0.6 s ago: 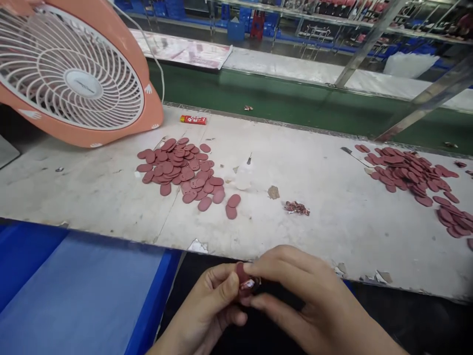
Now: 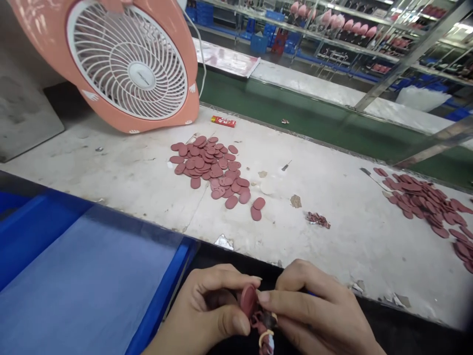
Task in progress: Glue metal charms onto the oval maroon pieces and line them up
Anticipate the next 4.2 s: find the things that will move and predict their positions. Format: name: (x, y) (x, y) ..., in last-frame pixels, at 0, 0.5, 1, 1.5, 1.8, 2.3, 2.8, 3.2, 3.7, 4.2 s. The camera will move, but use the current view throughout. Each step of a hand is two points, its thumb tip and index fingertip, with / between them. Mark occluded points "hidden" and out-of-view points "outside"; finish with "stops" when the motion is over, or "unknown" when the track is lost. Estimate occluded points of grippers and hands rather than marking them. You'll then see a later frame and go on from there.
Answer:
maroon oval piece: (248, 300) (197, 268) (157, 265) (165, 231) hidden hidden hidden hidden hidden hidden
small metal charm: (265, 331) (192, 287) (143, 282) hidden hidden hidden hidden hidden hidden hidden
clear glue bottle with needle tip: (278, 177) (278, 177) (278, 177) (278, 177) (278, 177) (278, 177) (278, 177) (299, 184) (350, 242) (333, 266)
maroon oval piece: (259, 204) (259, 204) (259, 204) (259, 204) (259, 204) (259, 204) (259, 204) (271, 224) (294, 262) (256, 279)
left hand: (258, 318)/(261, 286) (203, 296)/(184, 284) (147, 286)/(148, 288) (168, 234)/(165, 235) (177, 232)/(173, 230) (177, 232)/(173, 229) (163, 245)/(161, 251) (263, 199)/(259, 205) (303, 252)/(303, 278) (262, 270)/(270, 266)
right hand: (277, 310)/(261, 305) (209, 293)/(200, 283) (156, 289)/(149, 283) (223, 300)/(215, 306) (235, 298)/(228, 301) (238, 294)/(232, 295) (290, 207)/(296, 191) (283, 186)/(286, 181) (320, 252)/(320, 234) (334, 274)/(328, 243)

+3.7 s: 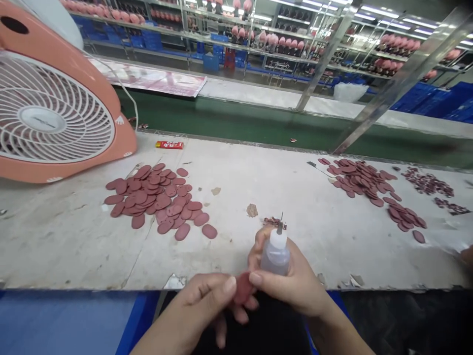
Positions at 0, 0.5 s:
clear glue bottle with needle tip: (276, 257) (275, 282)
maroon oval piece: (243, 288) (207, 322)
left hand: (239, 280)/(248, 307) (197, 318)/(216, 304)
right hand: (249, 277)/(258, 251) (278, 290)/(274, 254)

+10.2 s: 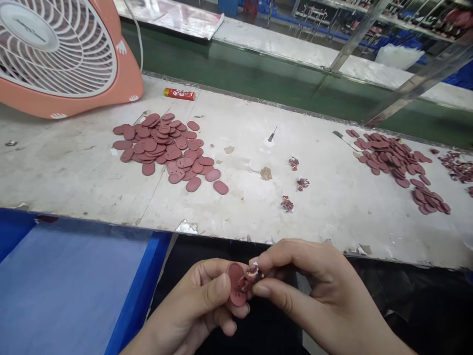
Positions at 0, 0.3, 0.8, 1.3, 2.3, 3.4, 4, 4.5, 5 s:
maroon oval piece: (236, 284) (237, 282) (236, 279) (234, 277) (226, 275) (206, 284) (199, 284) (201, 282) (189, 284)
small metal charm: (251, 277) (248, 278) (246, 276) (243, 278) (232, 278) (213, 286) (207, 286) (211, 285) (202, 284)
left hand: (240, 276)/(245, 283) (238, 273)/(243, 282) (237, 269)/(243, 281) (235, 267)/(242, 281) (226, 269)/(229, 276) (207, 275)/(215, 281) (200, 276)/(208, 282) (200, 277)/(211, 286) (189, 267)/(208, 277)
right hand: (255, 289)/(250, 278) (254, 290)/(246, 283) (253, 288)/(243, 283) (252, 285)/(239, 284) (243, 284)/(229, 287) (221, 289)/(206, 294) (213, 291)/(198, 293) (220, 302)/(198, 280) (207, 294)/(186, 291)

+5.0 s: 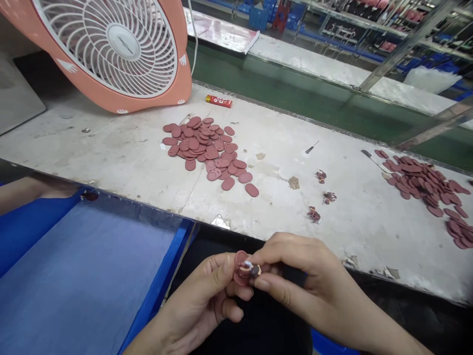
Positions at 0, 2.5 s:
left hand: (239, 253)/(252, 266) (171, 222)/(167, 217)
right hand: (259, 278)/(245, 271) (295, 187)/(330, 160)

